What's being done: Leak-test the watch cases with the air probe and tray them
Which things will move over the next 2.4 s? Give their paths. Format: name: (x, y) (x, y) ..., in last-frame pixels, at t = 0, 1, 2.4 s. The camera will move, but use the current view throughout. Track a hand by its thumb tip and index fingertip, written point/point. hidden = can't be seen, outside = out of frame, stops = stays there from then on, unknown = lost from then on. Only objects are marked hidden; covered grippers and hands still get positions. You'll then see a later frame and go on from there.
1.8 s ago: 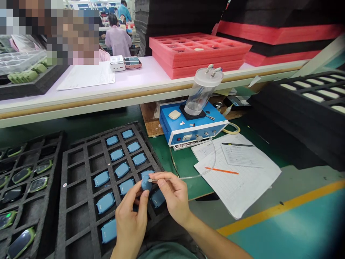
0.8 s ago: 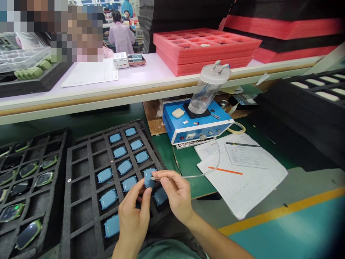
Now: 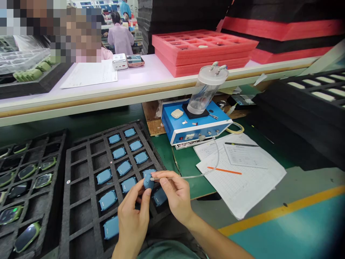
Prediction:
blue watch case: (149, 179) (147, 181) (100, 173)
left hand: (147, 188)/(147, 180) (146, 192)/(148, 181) (95, 178)/(105, 168)

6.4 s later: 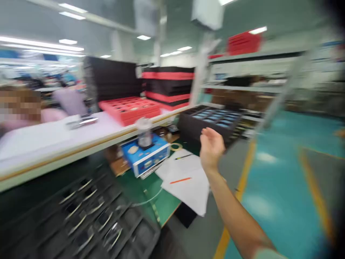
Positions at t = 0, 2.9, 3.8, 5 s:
white-rimmed watch case: hidden outside (110, 207) (113, 208)
right hand: (202, 135)/(205, 132) outside (114, 210)/(114, 203) (125, 220)/(125, 213)

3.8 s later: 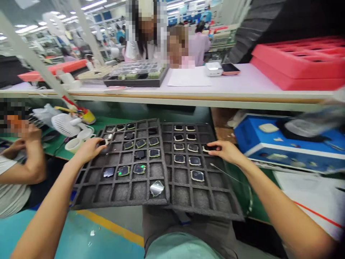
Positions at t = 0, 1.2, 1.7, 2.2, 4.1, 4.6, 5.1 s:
white-rimmed watch case: (207, 148) (213, 162) stops
white-rimmed watch case: (103, 143) (208, 137) (208, 151) stops
white-rimmed watch case: (108, 136) (108, 136) (109, 137) (109, 138) (205, 140) stops
white-rimmed watch case: (110, 129) (110, 129) hidden hidden (119, 132) (111, 133) (111, 123)
left hand: (110, 145)/(109, 142) (208, 142)/(206, 136) (115, 138)/(113, 135) (114, 138)/(110, 137) (122, 131)/(119, 126) (115, 134)/(113, 130) (115, 125)/(113, 122)
right hand: (208, 152)/(208, 148) (225, 167)/(222, 162) (226, 180)/(223, 175) (211, 184)/(209, 180) unknown

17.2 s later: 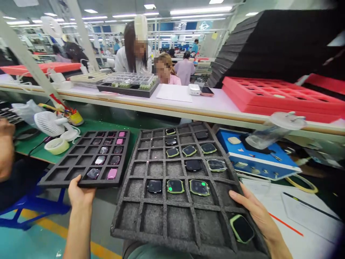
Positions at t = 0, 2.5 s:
black foam tray of pink and black watches: (91, 158) (124, 133)
right hand: (226, 188)/(223, 174) (159, 194)/(154, 181)

